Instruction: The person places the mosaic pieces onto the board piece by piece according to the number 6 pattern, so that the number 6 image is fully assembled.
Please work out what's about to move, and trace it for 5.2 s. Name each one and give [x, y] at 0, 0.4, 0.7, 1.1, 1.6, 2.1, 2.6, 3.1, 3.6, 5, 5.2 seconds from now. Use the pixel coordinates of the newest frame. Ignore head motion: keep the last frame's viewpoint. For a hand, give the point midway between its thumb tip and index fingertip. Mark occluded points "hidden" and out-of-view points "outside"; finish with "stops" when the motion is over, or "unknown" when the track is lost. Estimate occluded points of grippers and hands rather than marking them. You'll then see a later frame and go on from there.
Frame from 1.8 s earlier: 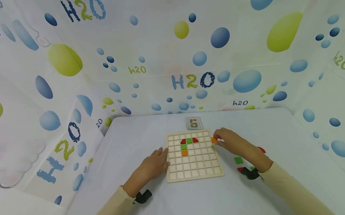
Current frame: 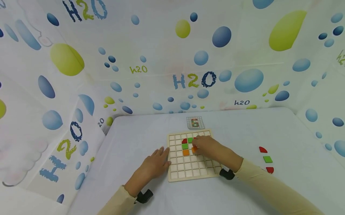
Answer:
right hand: [191, 152] [190, 152] [189, 153] [189, 153] [188, 153] [189, 153] [188, 154] [189, 154] [189, 153] [236, 142] [242, 142]

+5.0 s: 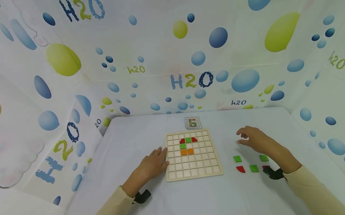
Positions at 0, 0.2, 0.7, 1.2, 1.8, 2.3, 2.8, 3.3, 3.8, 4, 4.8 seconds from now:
red quarter-circle tile: [260, 148] [260, 148] [260, 148] [259, 148] [259, 148] [259, 147] [257, 144] [247, 143] [235, 144] [230, 144] [218, 145]
right hand: [233, 141] [239, 141] [251, 144] [255, 148] [255, 150] [256, 149] [252, 147] [242, 146] [230, 146] [226, 147] [214, 148]

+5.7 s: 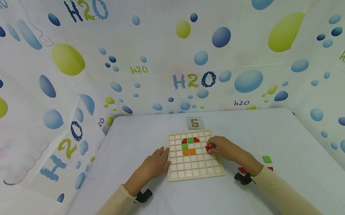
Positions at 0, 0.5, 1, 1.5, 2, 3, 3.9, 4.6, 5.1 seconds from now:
red quarter-circle tile: [208, 148] [204, 149] [201, 150] stops
right hand: [204, 151] [199, 152] [196, 152] [196, 152] [194, 152] [193, 152] [210, 143] [237, 141] [255, 145]

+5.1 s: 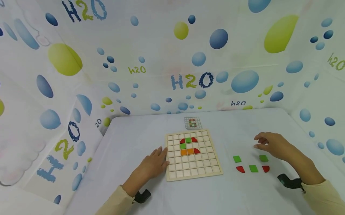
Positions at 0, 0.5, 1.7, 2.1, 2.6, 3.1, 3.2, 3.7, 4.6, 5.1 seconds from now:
green square tile: [264, 158] [264, 158] [263, 158] [264, 157] [263, 156] [257, 154] [254, 153] [239, 149] [217, 154] [207, 155]
right hand: [251, 145] [259, 152] [259, 158] [260, 158] [259, 157] [252, 155] [250, 155] [235, 152] [212, 155] [203, 156]

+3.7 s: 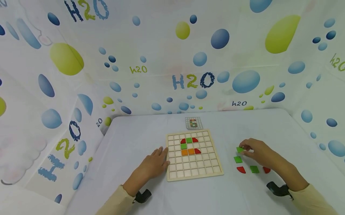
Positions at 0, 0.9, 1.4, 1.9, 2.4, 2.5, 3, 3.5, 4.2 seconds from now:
green square tile: [240, 150] [218, 154] [207, 156] [203, 156] [200, 157] stops
right hand: [236, 152] [213, 156] [204, 157] [198, 158] [195, 159] stops

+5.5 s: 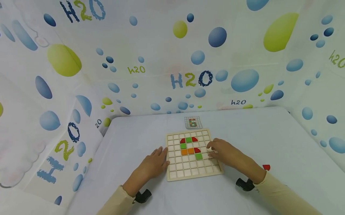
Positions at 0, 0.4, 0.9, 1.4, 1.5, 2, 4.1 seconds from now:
right hand: [204, 154] [216, 150] [233, 150] [246, 155] [249, 156] [257, 161] [262, 169]

